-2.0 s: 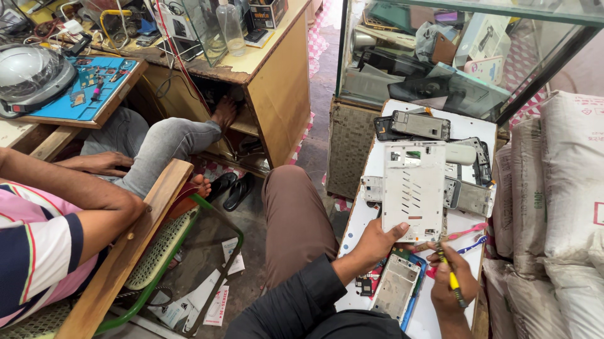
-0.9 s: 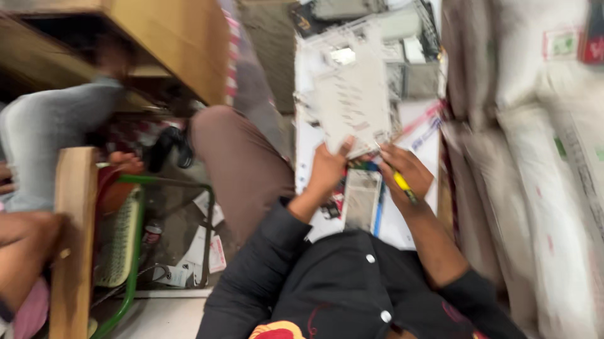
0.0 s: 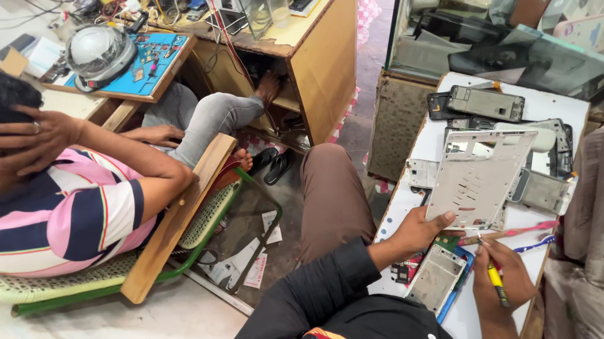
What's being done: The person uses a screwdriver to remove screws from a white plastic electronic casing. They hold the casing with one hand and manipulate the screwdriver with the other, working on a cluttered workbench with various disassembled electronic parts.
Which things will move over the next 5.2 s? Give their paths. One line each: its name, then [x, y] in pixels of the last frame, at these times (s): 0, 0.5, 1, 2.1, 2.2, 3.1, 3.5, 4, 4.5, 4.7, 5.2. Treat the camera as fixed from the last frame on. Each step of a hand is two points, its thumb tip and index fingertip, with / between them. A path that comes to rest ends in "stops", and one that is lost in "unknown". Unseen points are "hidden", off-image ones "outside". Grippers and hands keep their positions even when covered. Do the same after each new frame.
white plastic tablet casing: [478, 179] [486, 181] [502, 182] [501, 183] [498, 186] [500, 192] [504, 191] [503, 193] [507, 196] [504, 194] [514, 203]
yellow-handled screwdriver: [494, 277] [499, 281] [499, 286] [492, 288] [488, 288] [506, 283] [510, 284] [508, 288] [499, 290] [514, 289] [509, 289]
left hand: [451, 214]/[461, 212] [454, 220]/[462, 212] [458, 232]/[471, 221] [462, 222]/[469, 210] [462, 222]/[469, 209] [467, 225]/[479, 216] [469, 225]/[481, 218] [470, 227]/[482, 219] [471, 229]/[483, 221] [471, 229]/[484, 222] [475, 232]/[489, 226]
right hand: [488, 248]/[492, 248] [487, 249]/[493, 249] [486, 254]/[493, 252] [474, 256]/[481, 252] [472, 257]/[479, 252] [494, 252]/[501, 248] [497, 251]/[503, 247] [495, 256]/[502, 251] [488, 258]/[496, 254] [495, 255]/[502, 252] [497, 257]/[505, 254]

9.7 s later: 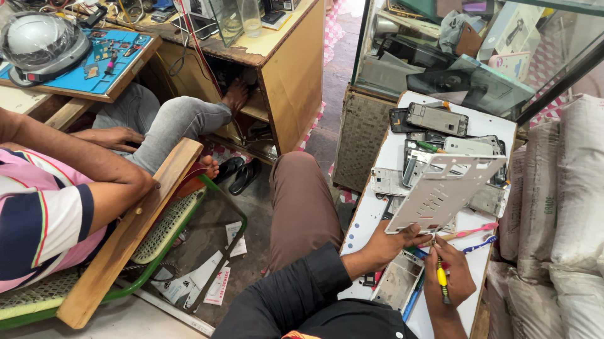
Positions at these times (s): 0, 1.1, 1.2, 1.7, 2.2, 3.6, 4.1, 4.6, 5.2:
white plastic tablet casing: [443, 192] [433, 184] [441, 187] [449, 194] [453, 199] [442, 191] [445, 192] [441, 191] [441, 188]
yellow-handled screwdriver: [442, 276] [446, 273] [445, 273] [441, 278] [453, 283] [448, 282] [444, 282] [445, 282] [447, 278]
left hand: [417, 225]/[426, 220] [416, 223]/[423, 218] [417, 224]/[427, 218] [420, 229]/[429, 225] [421, 233]/[427, 234] [417, 226]/[424, 221] stops
right hand: [433, 248]/[438, 246] [433, 246]/[439, 243] [436, 246]/[442, 243] [435, 251]/[442, 247] [445, 252]/[448, 246] [440, 251]/[442, 250] [436, 252]/[438, 250] stops

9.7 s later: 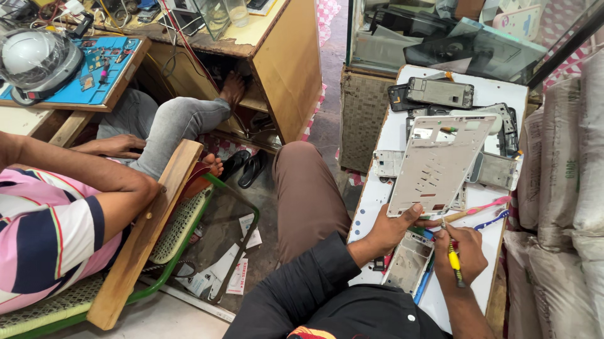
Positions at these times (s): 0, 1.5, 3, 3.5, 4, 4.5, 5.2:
white plastic tablet casing: [438, 166] [441, 166] [449, 175] [452, 176] [453, 177] [452, 177] [429, 165]
yellow-handled screwdriver: [454, 260] [451, 262] [461, 263] [459, 263] [458, 264] [462, 263] [467, 262]
right hand: [444, 230]/[449, 225] [444, 232]/[448, 228] [447, 233]/[451, 230] [448, 234]/[449, 232] [450, 235]/[451, 233] [453, 232]/[453, 232] [457, 230]/[457, 231]

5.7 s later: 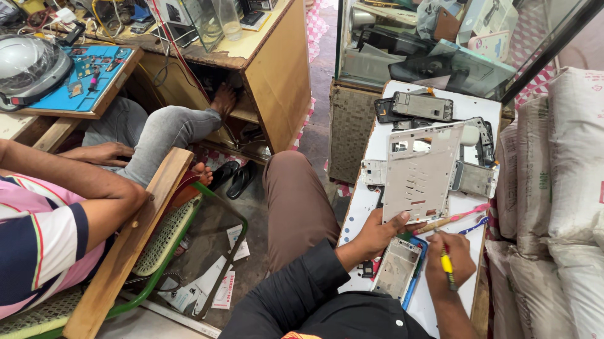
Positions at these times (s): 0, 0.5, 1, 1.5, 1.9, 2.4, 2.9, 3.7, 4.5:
white plastic tablet casing: [420, 174] [430, 178] [434, 180] [434, 180] [434, 181] [433, 180] [436, 180] [430, 175] [431, 176]

